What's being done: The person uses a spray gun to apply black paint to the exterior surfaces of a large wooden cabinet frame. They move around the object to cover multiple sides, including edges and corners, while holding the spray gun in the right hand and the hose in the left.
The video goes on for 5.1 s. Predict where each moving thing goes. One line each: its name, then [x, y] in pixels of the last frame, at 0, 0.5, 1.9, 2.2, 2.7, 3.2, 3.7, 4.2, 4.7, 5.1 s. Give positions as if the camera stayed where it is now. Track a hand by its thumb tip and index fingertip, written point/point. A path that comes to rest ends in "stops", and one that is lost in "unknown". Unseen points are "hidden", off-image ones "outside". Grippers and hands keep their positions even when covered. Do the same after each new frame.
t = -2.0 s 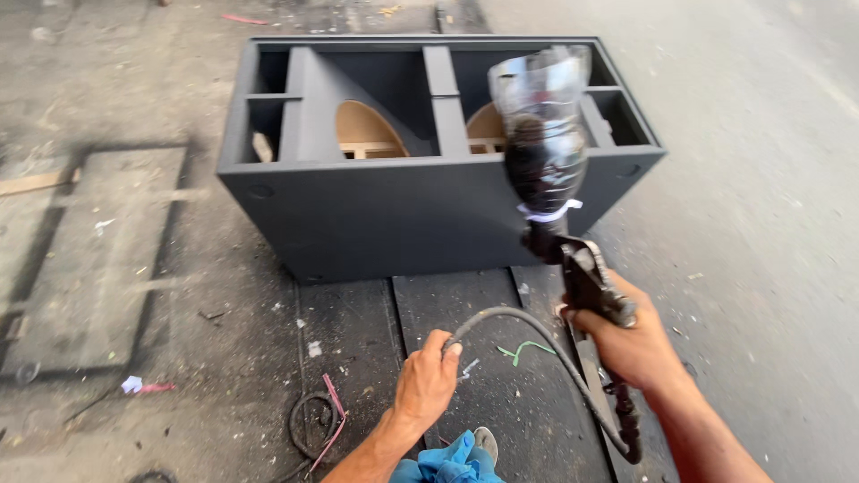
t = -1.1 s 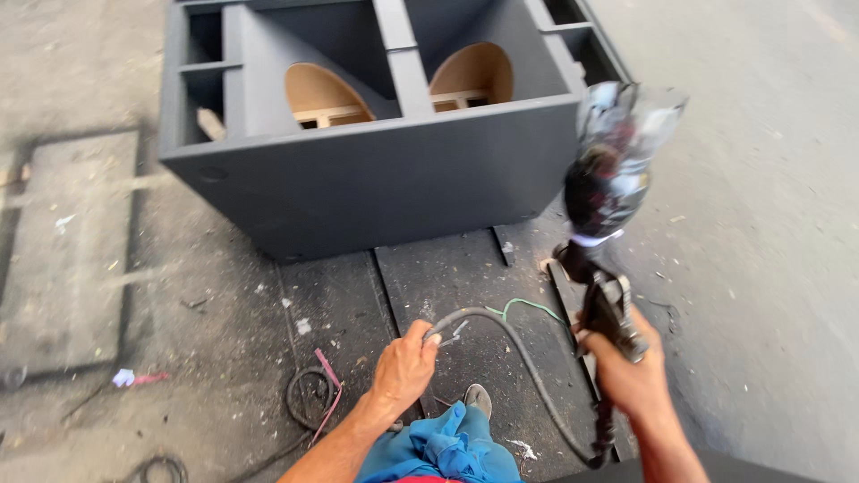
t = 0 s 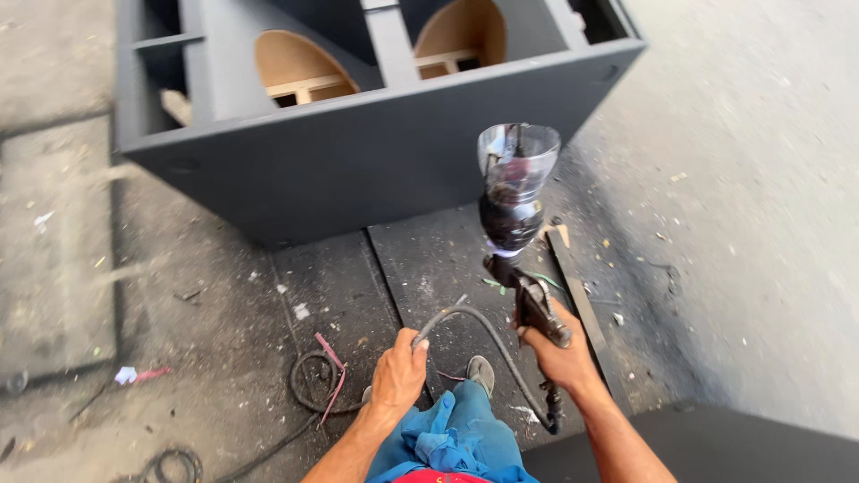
spray gun with plastic bottle hopper: [507, 250] [676, 225] [316, 357] [376, 332] [525, 286] [607, 262] [450, 297] [330, 334] [442, 300] [526, 276]
long dark rubber air hose: [432, 323] [536, 297] [309, 401] [357, 375] [473, 316] [526, 288] [412, 314] [305, 376] [409, 325] [491, 296]
left hand: [423, 342]/[419, 345] [528, 316]/[523, 315] [314, 411]/[311, 417] [356, 390]/[354, 395] [471, 331]/[471, 335] [528, 306]/[525, 308] [412, 328]/[414, 331] [314, 377]/[320, 380] [409, 335]/[407, 341] [494, 307]/[491, 311]
right hand: [522, 332]/[517, 309] [648, 296]/[655, 280] [370, 401]/[367, 397] [414, 384]/[407, 376] [528, 345]/[524, 338] [584, 308]/[591, 298] [463, 347]/[462, 332] [377, 369]/[374, 364] [454, 348]/[455, 342] [521, 318]/[524, 312]

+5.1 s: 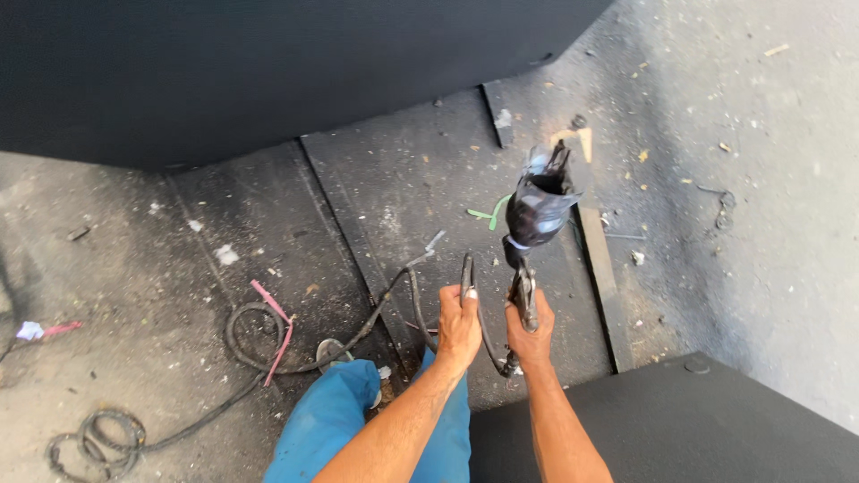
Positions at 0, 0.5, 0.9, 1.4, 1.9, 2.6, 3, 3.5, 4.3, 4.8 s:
spray gun with plastic bottle hopper: [523, 239] [563, 229] [368, 275] [258, 312] [441, 257] [617, 219] [430, 267] [232, 357] [615, 258] [481, 284]
long dark rubber air hose: [467, 271] [481, 273] [329, 325] [258, 361] [400, 298] [511, 274] [374, 314] [233, 393] [517, 307] [402, 316]
left hand: [469, 292]/[466, 291] [484, 296]/[481, 296] [328, 342]/[333, 344] [261, 368]/[266, 372] [399, 320]/[400, 322] [508, 300]/[506, 299] [372, 336]/[376, 337] [240, 400]/[246, 403] [509, 335]/[509, 337] [396, 341]/[400, 341]
right hand: [510, 304]/[514, 296] [540, 294]/[545, 290] [392, 341]/[388, 327] [315, 363]/[310, 360] [447, 318]/[448, 310] [580, 283]/[588, 279] [443, 340]/[438, 327] [304, 400]/[299, 400] [582, 337]/[585, 326] [485, 372]/[482, 354]

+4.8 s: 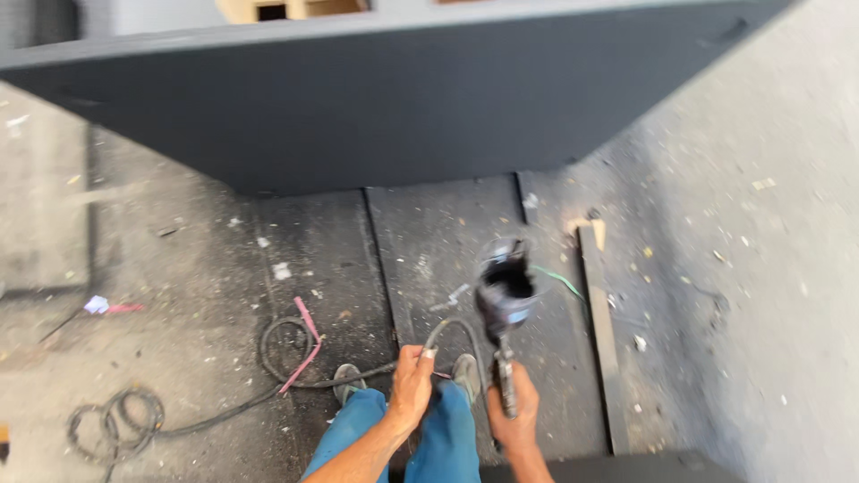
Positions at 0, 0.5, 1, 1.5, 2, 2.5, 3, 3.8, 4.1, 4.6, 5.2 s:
spray gun with plastic bottle hopper: [502, 317] [269, 336] [547, 309] outside outside outside outside [779, 77] [763, 5] outside [753, 93]
long dark rubber air hose: [435, 334] [256, 358] [468, 318] [767, 298] [740, 262] [817, 247] outside [797, 173] [779, 123] [770, 103] [757, 151]
left hand: [428, 352]/[428, 355] [259, 369]/[265, 368] [453, 339]/[451, 343] [750, 316]/[734, 311] [730, 275]/[718, 275] [814, 261]/[794, 266] outside [816, 187]/[815, 198] [800, 133]/[803, 142] [791, 110]/[796, 114] [773, 155]/[778, 158]
right hand: [495, 387]/[495, 371] [314, 397]/[303, 394] [534, 387]/[532, 374] outside outside outside outside [819, 116]/[819, 108] [799, 46]/[794, 40] [798, 2]/[791, 0] [821, 99]/[811, 94]

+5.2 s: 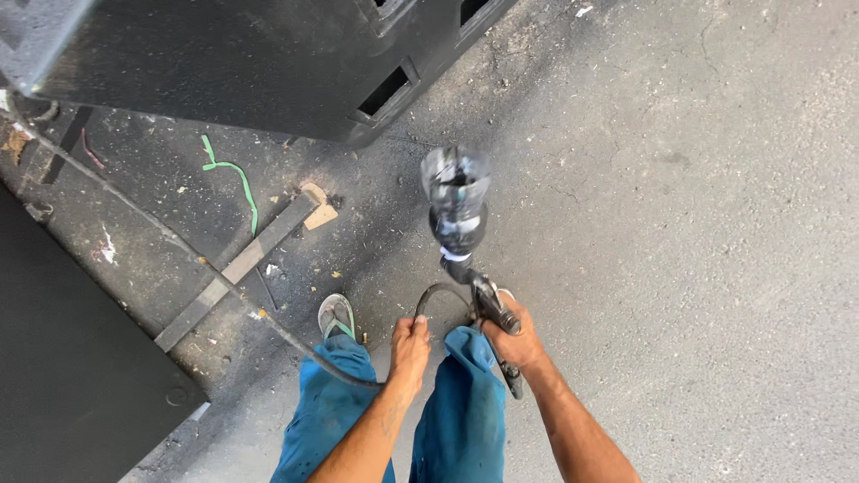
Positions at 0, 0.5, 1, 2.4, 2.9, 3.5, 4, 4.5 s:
spray gun with plastic bottle hopper: [456, 250] [662, 97] [505, 212] [462, 256] [639, 132] [607, 216] [614, 244] outside
long dark rubber air hose: [423, 301] [516, 195] [447, 286] [425, 326] [491, 256] [469, 323] [474, 337] [535, 275]
left hand: [420, 316]/[425, 324] [516, 213]/[517, 223] [444, 306]/[449, 313] [423, 348]/[426, 355] [487, 279]/[492, 287] [462, 350]/[469, 358] [467, 364]/[471, 372] [526, 314]/[529, 323]
right hand: [478, 325]/[479, 310] [613, 191]/[631, 173] [528, 295]/[524, 275] [508, 336]/[506, 325] [618, 248]/[626, 230] [622, 348]/[624, 325] [642, 398]/[640, 368] [858, 259]/outside

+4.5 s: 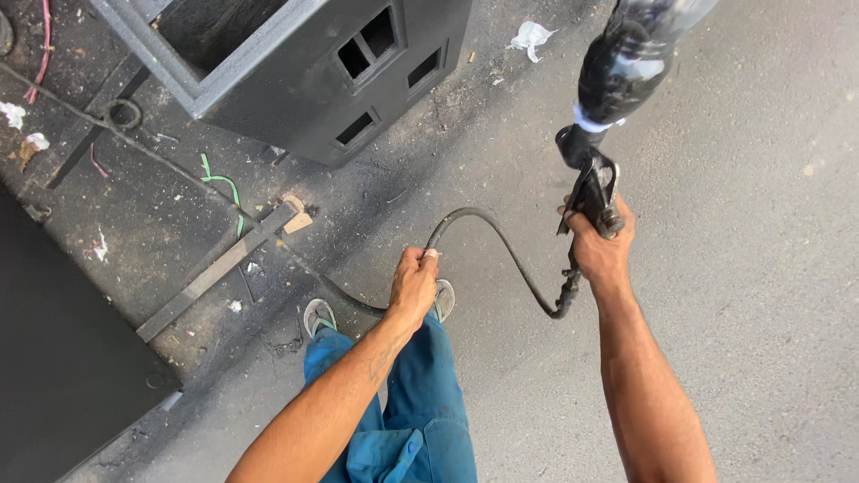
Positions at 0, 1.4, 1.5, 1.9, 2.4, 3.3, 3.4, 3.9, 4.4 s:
spray gun with plastic bottle hopper: [591, 121] [556, 158] [500, 199] [469, 208] [676, 34] [501, 181] [548, 145] [744, 39] [450, 223]
long dark rubber air hose: [438, 233] [457, 269] [452, 278] [466, 288] [496, 246] [454, 276] [476, 264] [566, 206] [456, 308]
left hand: [432, 253]/[436, 263] [450, 287]/[457, 300] [442, 301]/[452, 312] [463, 307]/[474, 313] [496, 271]/[504, 275] [451, 301]/[461, 304] [474, 288]/[484, 291] [560, 234]/[569, 235] [448, 339]/[460, 335]
right hand: [558, 212]/[571, 198] [560, 262]/[563, 245] [532, 294]/[525, 275] [505, 304]/[504, 290] [651, 167]/[656, 152] [522, 308]/[536, 295] [557, 275]/[570, 263] [687, 159]/[723, 139] [553, 362]/[524, 334]

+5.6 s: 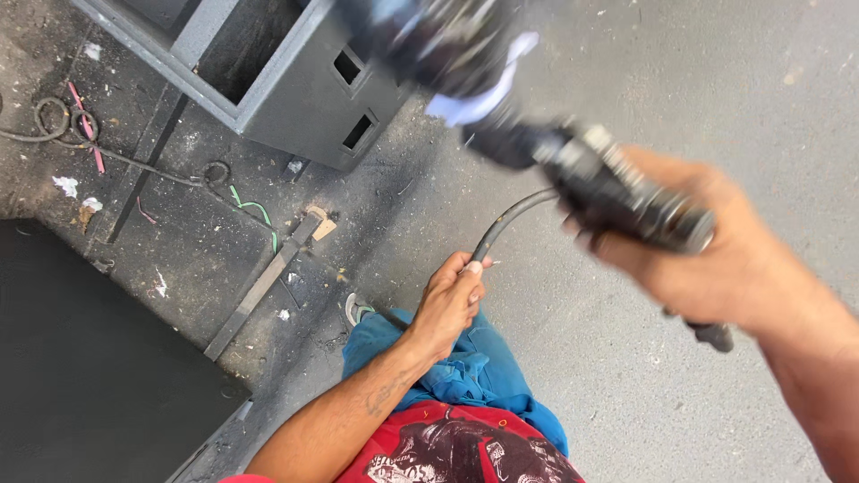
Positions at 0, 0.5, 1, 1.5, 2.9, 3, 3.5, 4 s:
spray gun with plastic bottle hopper: [494, 123] [673, 78] [578, 109] [530, 153] [561, 94] [581, 73] [528, 87] [485, 150]
long dark rubber air hose: [487, 240] [498, 234] [471, 250] [463, 260] [462, 211] [457, 199] [445, 199] [424, 233]
left hand: [478, 266]/[492, 263] [486, 263]/[501, 260] [461, 275]/[473, 275] [455, 281]/[465, 283] [455, 237]/[462, 236] [454, 225]/[462, 222] [443, 220]/[448, 219] [423, 253]/[426, 253]
right hand: [603, 247]/[573, 221] [638, 156]/[641, 115] [613, 208]/[602, 180] [572, 237]/[569, 223] [570, 163]/[573, 147] [582, 140]/[586, 127] [529, 134]/[531, 127] [492, 192]/[492, 186]

